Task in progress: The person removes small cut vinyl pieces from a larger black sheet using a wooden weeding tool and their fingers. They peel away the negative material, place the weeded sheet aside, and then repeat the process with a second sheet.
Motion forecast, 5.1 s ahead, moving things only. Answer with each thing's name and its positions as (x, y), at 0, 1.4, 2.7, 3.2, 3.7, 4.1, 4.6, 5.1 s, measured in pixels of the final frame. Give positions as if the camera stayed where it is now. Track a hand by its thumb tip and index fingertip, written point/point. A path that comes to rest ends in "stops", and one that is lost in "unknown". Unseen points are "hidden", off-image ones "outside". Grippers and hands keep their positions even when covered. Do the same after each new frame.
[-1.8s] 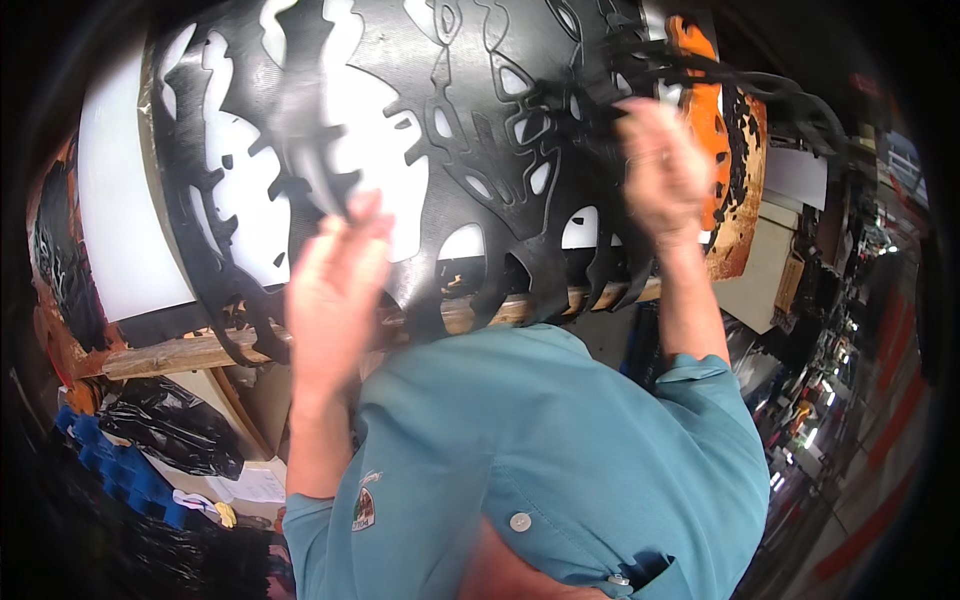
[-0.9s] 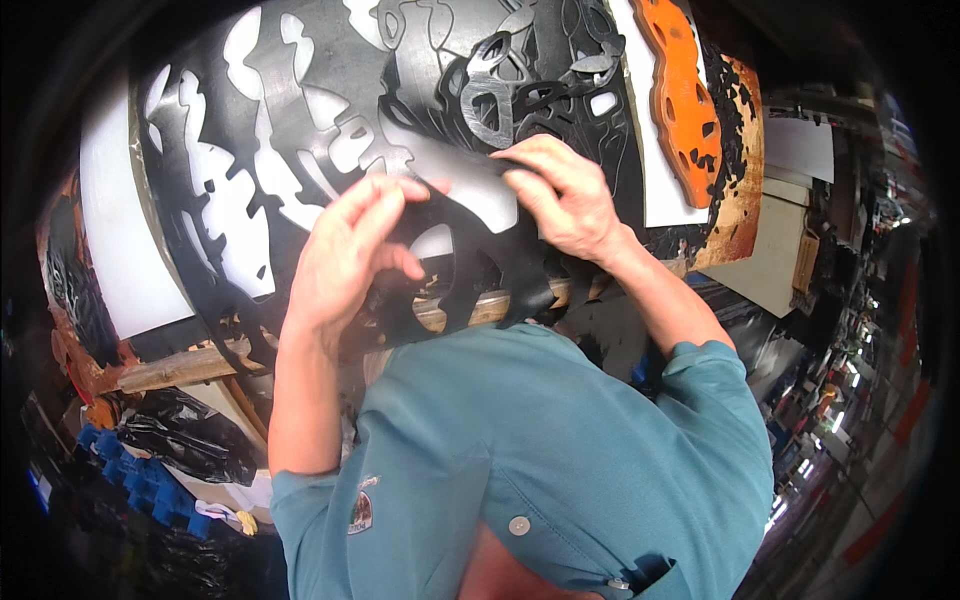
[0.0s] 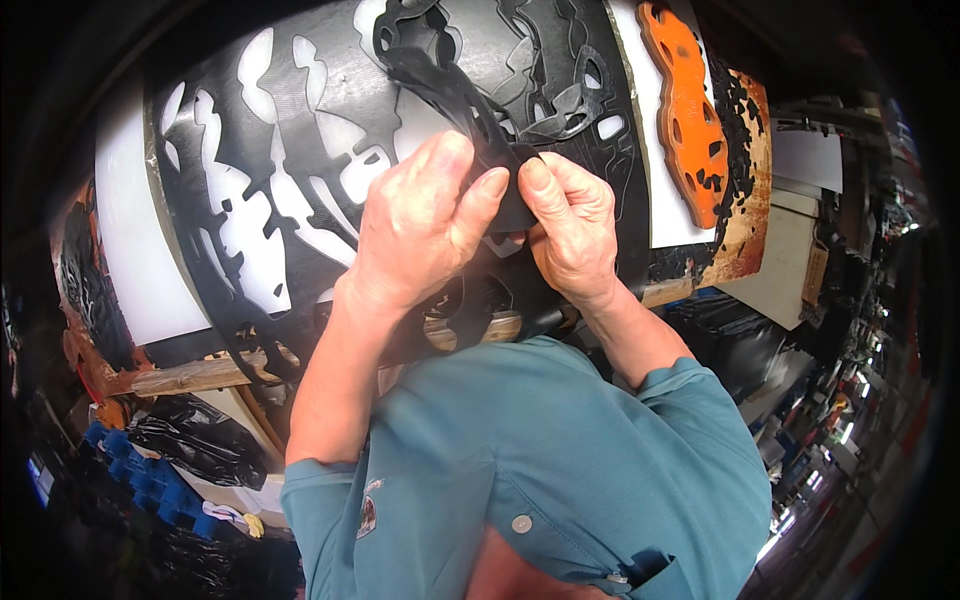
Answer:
bunch of black vinyl cutouts: (473, 90) (599, 118) (608, 94) (621, 90) (610, 88) (626, 102) (649, 103) (615, 88)
left hand: (500, 176)/(465, 173) (528, 251)/(531, 231) (566, 223)/(554, 172) (651, 183)/(623, 137) (611, 117)/(595, 133) (453, 46)/(459, 98) (535, 84)/(515, 101) (616, 156)/(582, 162)
right hand: (522, 168)/(490, 181) (603, 185)/(613, 167) (682, 152)/(656, 174) (695, 150)/(655, 160) (662, 138)/(627, 150) (705, 136)/(673, 136) (721, 129)/(679, 117) (676, 135)/(643, 145)

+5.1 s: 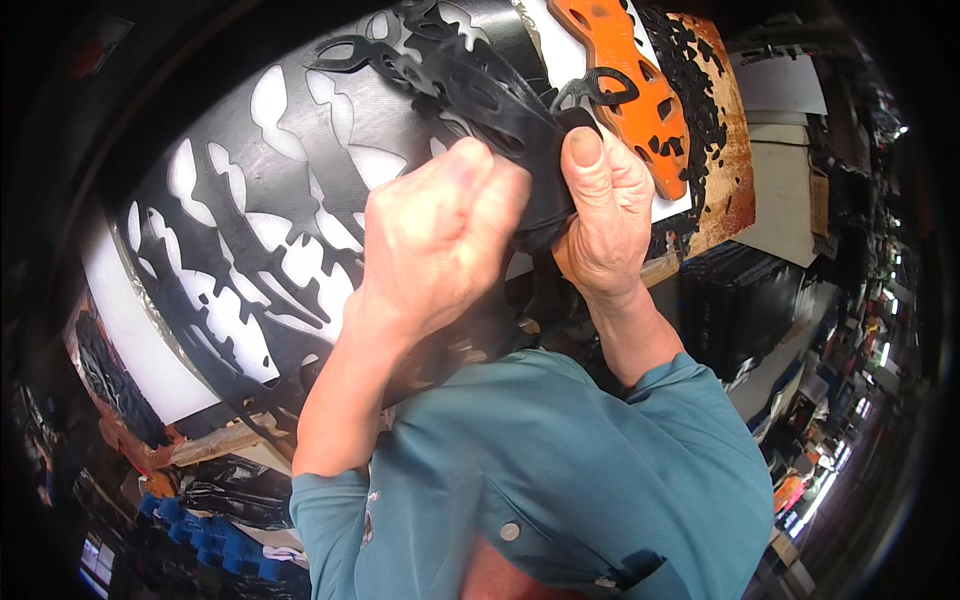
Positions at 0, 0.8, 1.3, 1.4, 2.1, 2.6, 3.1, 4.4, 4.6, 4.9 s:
large black vinyl sheet: (345, 225) (345, 225) (345, 225) (345, 225) (345, 225) (345, 225) (345, 225) (332, 176) (318, 213) (302, 237)
bunch of black vinyl cutouts: (487, 97) (668, 126) (591, 145) (541, 164) outside hidden (277, 292) (112, 398) (108, 380) (108, 380)
left hand: (510, 174)/(479, 190) (220, 177)/(257, 179) (568, 262)/(576, 213) (545, 255)/(546, 226) (463, 309)/(464, 289) (398, 317)/(420, 259) (334, 378)/(366, 360) (136, 420)/(140, 408) (137, 426)/(142, 416) (123, 416)/(128, 403)
right hand: (573, 126)/(540, 151) (786, 168)/(764, 134) (684, 183)/(637, 176) (599, 181)/(604, 189) unknown

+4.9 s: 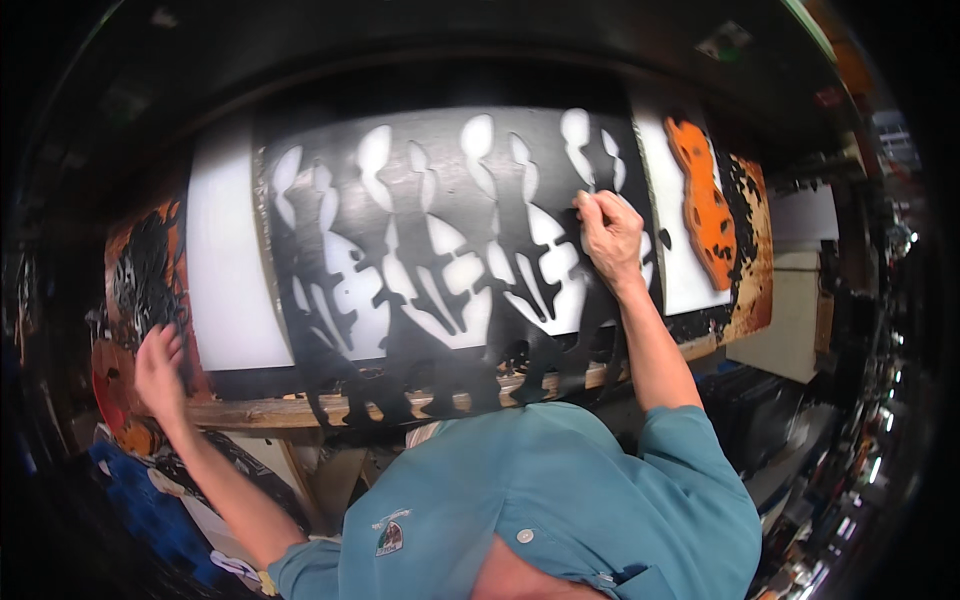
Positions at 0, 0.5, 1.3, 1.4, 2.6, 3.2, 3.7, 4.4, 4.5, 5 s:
orange wooden cutting die: (702, 202) (694, 190) (779, 232) (800, 234) (661, 222) (671, 203) (585, 207) (393, 200) (400, 202) (411, 208)
large black vinyl sheet: (458, 247) (485, 246) (488, 222) (489, 213) (510, 239) (475, 238) (470, 238) (466, 275) stops
left hand: (152, 335)/(160, 329) (526, 199)/(490, 166) (511, 190)/(509, 203) (515, 223)/(512, 233) (381, 261)/(373, 248) (325, 236)/(303, 224) (369, 297)/(352, 277) (293, 190)/(285, 171) (303, 170)/(289, 151) (293, 170)/(287, 146)
right hand: (582, 196)/(579, 208) (679, 222)/(722, 190) (805, 310)/(772, 232) (842, 318)/(783, 229) (731, 248)/(735, 236) (662, 281)/(690, 223) (614, 332)/(622, 235) (467, 268)/(424, 203) (481, 274)/(442, 198) (484, 276)/(480, 193)

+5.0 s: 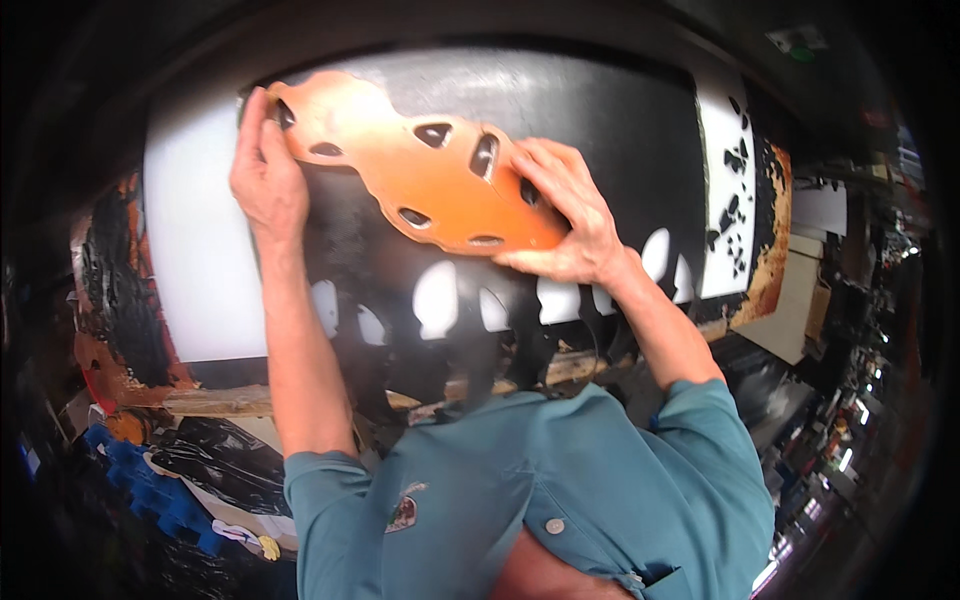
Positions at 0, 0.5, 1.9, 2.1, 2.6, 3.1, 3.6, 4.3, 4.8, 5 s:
orange wooden cutting die: (417, 165) (404, 164) (464, 224) (464, 224) (464, 224) (464, 224) (464, 224) (385, 156) (591, 93) (625, 114)
large black vinyl sheet: (480, 247) (480, 247) (488, 240) (486, 265) (487, 265) (478, 260) (473, 237) (487, 211) stops
left hand: (268, 122)/(261, 93) (257, 115)/(254, 89) (471, 340)/(468, 348) (454, 334)/(452, 341) (447, 320)/(444, 325) (430, 311)/(415, 304) (456, 335)/(459, 327) (366, 208)/(330, 175) (366, 210)/(330, 181) (346, 204)/(320, 174)
right hand: (503, 250)/(510, 155) (519, 250)/(523, 140) (656, 224)/(662, 210) (820, 232)/(811, 226) (633, 304)/(642, 310) (631, 312)/(637, 318) (687, 292)/(684, 291) (457, 241)/(433, 142) (615, 208)/(605, 99) (648, 218)/(651, 124)

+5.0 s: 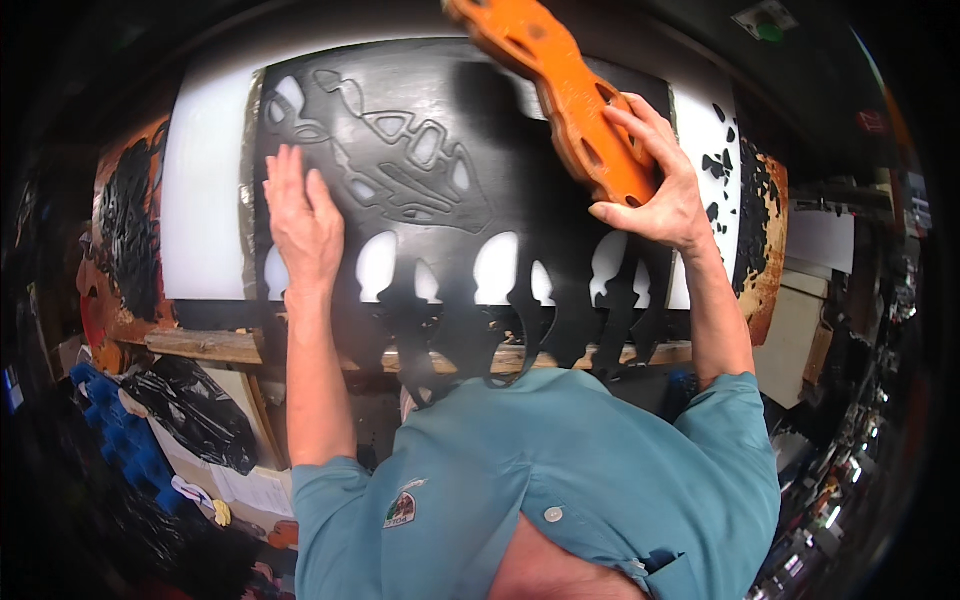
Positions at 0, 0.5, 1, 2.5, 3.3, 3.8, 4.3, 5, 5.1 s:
orange wooden cutting die: (570, 97) (537, 122) (560, 139) hidden hidden hidden hidden (575, 142) (575, 142)
large black vinyl sheet: (458, 202) (458, 202) (458, 202) (471, 239) (471, 236) (449, 240) (462, 245) (517, 220) (495, 205)
left hand: (316, 171)/(300, 142) (413, 98)/(415, 60) (409, 90)/(409, 51) (477, 312)/(474, 315) (466, 262)/(448, 243) (397, 252)/(377, 236) (383, 258)/(365, 245) (500, 330)/(491, 324) (506, 332)/(498, 331)
right hand: (601, 209)/(609, 114) (587, 207)/(573, 131) (620, 219)/(655, 166) (721, 254)/(716, 253) (645, 280)/(642, 277) (586, 293)/(590, 283) (587, 311)/(601, 298) (653, 322)/(659, 317) (642, 287)/(662, 257)

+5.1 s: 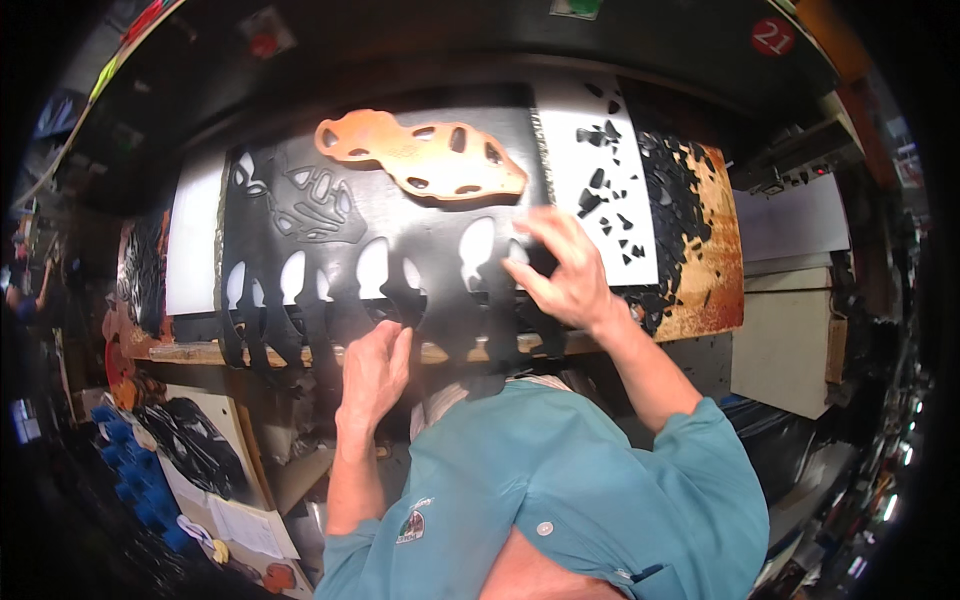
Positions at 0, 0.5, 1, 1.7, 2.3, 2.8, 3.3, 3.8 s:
orange wooden cutting die: (425, 154) (388, 148) (485, 81) (510, 151) stops
large black vinyl sheet: (382, 225) (380, 218) (380, 218) (380, 218) (347, 235) (341, 247) stops
black vinyl cutout stack: (300, 202) (300, 202) (300, 202) (300, 202) (301, 203) (315, 151) (276, 159) (289, 187)
left hand: (398, 330)/(397, 332) (369, 204)/(345, 175) (358, 204)/(336, 180) (313, 275)/(321, 261) (295, 254)/(311, 258) (283, 256)/(289, 258) (325, 172)/(316, 178) (278, 187)/(303, 186)
right hand: (517, 265)/(524, 228) (452, 208)/(422, 141) (531, 156)/(530, 95) (497, 197)/(503, 149) (351, 248)/(340, 218) (360, 127)/(360, 155) (327, 179)/(332, 186) (325, 207)/(323, 210)

